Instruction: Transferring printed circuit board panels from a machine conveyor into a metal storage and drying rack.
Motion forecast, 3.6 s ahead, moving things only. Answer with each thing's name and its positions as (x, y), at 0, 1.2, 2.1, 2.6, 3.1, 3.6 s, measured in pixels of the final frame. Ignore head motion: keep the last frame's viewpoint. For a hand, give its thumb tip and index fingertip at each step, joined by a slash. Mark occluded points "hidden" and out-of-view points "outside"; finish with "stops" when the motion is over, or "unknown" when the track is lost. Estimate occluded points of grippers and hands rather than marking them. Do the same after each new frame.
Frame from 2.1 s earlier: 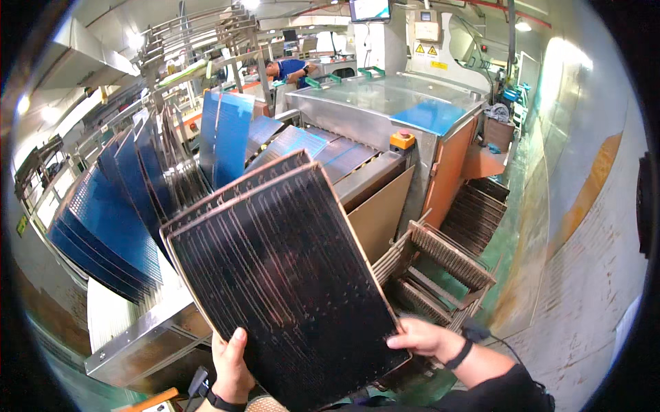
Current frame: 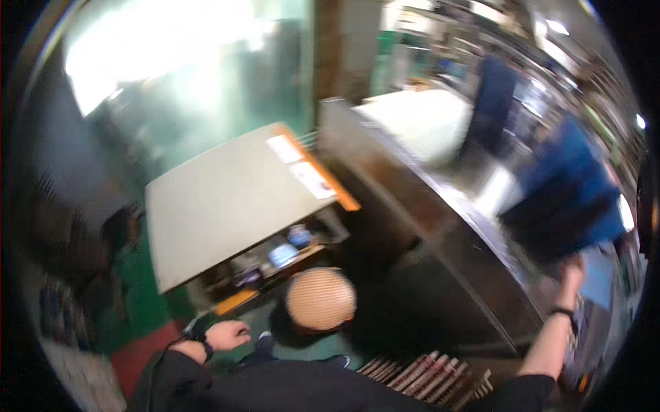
metal rack loaded with circuit boards: hidden (86, 241) (86, 241) (86, 241) (97, 250) (94, 245)
left hand: (250, 339)/(247, 331) (135, 378)/(135, 378) (65, 275)/(68, 278) (65, 247)/(66, 248) (71, 246)/(73, 252) (68, 240)/(70, 247)
right hand: (576, 255)/(577, 251) (106, 244)/(105, 238) (111, 197)/(115, 193) (90, 210)/(94, 211) (104, 221)/(109, 225) (99, 214)/(100, 213)

